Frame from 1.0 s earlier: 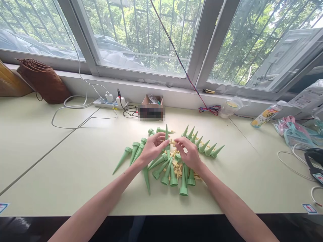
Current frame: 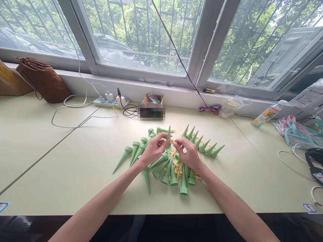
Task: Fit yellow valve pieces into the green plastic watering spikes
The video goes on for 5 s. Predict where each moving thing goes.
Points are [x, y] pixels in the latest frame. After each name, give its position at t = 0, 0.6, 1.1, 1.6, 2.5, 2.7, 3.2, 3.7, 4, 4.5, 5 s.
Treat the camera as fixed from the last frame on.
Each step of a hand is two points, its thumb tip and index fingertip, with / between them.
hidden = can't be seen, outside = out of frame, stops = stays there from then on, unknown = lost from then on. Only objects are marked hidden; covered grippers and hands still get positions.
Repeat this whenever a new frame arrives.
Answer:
right hand: [176, 145]/[174, 144] [176, 145]/[174, 144] [176, 145]/[174, 145] [176, 145]/[175, 146] [177, 144]/[177, 150] [176, 145]/[174, 145] [176, 145]/[174, 146] [175, 146]/[173, 144] [175, 145]/[174, 149] [175, 145]/[173, 145] [175, 146]/[173, 145]

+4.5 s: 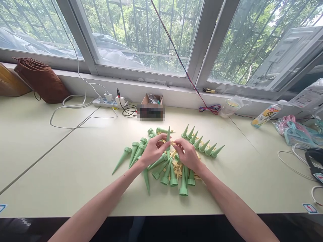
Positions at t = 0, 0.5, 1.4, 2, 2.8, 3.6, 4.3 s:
right hand: [175, 146]/[173, 145] [174, 146]/[173, 145] [174, 147]/[172, 146] [175, 146]/[176, 151] [175, 146]/[175, 150] stops

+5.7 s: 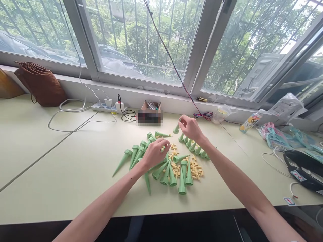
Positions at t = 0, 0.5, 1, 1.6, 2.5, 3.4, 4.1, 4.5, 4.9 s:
green watering spike: [177, 128] [177, 132] [177, 136] stops
green watering spike: [160, 135] [160, 135] [160, 135] [160, 135] [158, 136] [165, 140] [167, 140] [161, 140] [165, 143]
left hand: [169, 145]/[169, 148] [171, 148]/[171, 152] [171, 150]/[169, 155] [171, 151]/[168, 156] [170, 153]/[169, 157] [162, 139]/[159, 144] [174, 141]/[172, 143] [169, 140]/[167, 142] [173, 144]/[169, 148]
right hand: [179, 123]/[179, 124] [179, 126]/[177, 128] [180, 129]/[178, 131] [166, 131]/[165, 131] [166, 137]/[162, 138] [174, 146]/[169, 146] [177, 150]/[173, 148] [215, 149]/[221, 143] [208, 157]/[211, 148]

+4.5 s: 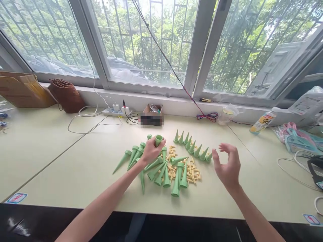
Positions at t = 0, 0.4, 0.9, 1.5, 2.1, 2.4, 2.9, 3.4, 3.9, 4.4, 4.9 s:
green watering spike: [158, 141] [163, 145] [167, 135] [172, 135] [173, 137] [172, 134] [172, 135] [169, 134] [158, 132] [163, 141] [161, 140]
green watering spike with valve: [189, 143] [189, 143] [189, 143] [188, 141] [187, 138] stops
green watering spike with valve: [192, 148] [192, 148] [190, 147] [184, 144] hidden hidden hidden hidden hidden hidden hidden
green watering spike with valve: [198, 151] [198, 151] [195, 151] [187, 149] hidden hidden hidden hidden hidden hidden hidden
green watering spike with valve: [203, 155] [203, 155] [201, 153] [192, 149] hidden hidden hidden hidden hidden hidden hidden
green watering spike with valve: [209, 157] [209, 157] [207, 155] [198, 149] [193, 144] [192, 143] stops
left hand: [166, 141]/[164, 144] [170, 145]/[167, 150] [174, 146]/[171, 136] [178, 147]/[179, 137] [179, 147]/[180, 138] [178, 142]/[175, 139] [176, 142]/[174, 139] [175, 141]/[173, 137] [161, 133]/[161, 126] [165, 143]/[166, 138] [165, 139]/[163, 136]
right hand: [213, 152]/[219, 145] [208, 160]/[214, 151] [198, 158]/[203, 146] [190, 155]/[194, 140] [186, 153]/[187, 133] [185, 152]/[185, 133] [186, 150]/[187, 135] [186, 151]/[188, 136] [188, 147]/[191, 137] [194, 141]/[197, 135] [178, 149]/[177, 152]

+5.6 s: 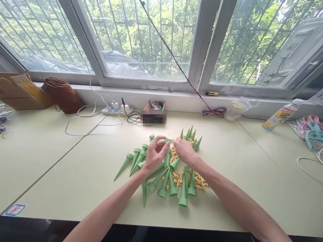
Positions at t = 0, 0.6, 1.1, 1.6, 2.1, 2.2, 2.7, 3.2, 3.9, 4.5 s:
left hand: [171, 144]/[168, 141] [170, 143]/[169, 141] [168, 142]/[166, 139] [163, 137]/[164, 137] [165, 138]/[164, 140] [166, 139]/[165, 141] stops
right hand: [179, 146]/[175, 147] [179, 147]/[175, 147] [180, 147]/[173, 145] [180, 148]/[171, 146] [170, 144]/[172, 146] [170, 143]/[172, 145] [170, 140]/[172, 144] stops

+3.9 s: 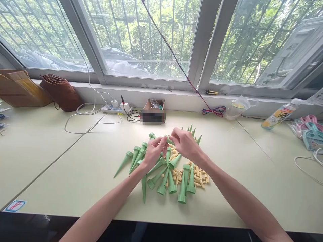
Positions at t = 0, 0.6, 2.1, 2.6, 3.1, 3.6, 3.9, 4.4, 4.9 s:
left hand: [166, 138]/[171, 145] [168, 138]/[167, 142] [168, 138]/[168, 145] [168, 139]/[168, 145] [168, 139]/[168, 142] [169, 142]/[167, 143] [172, 144]/[169, 143] stops

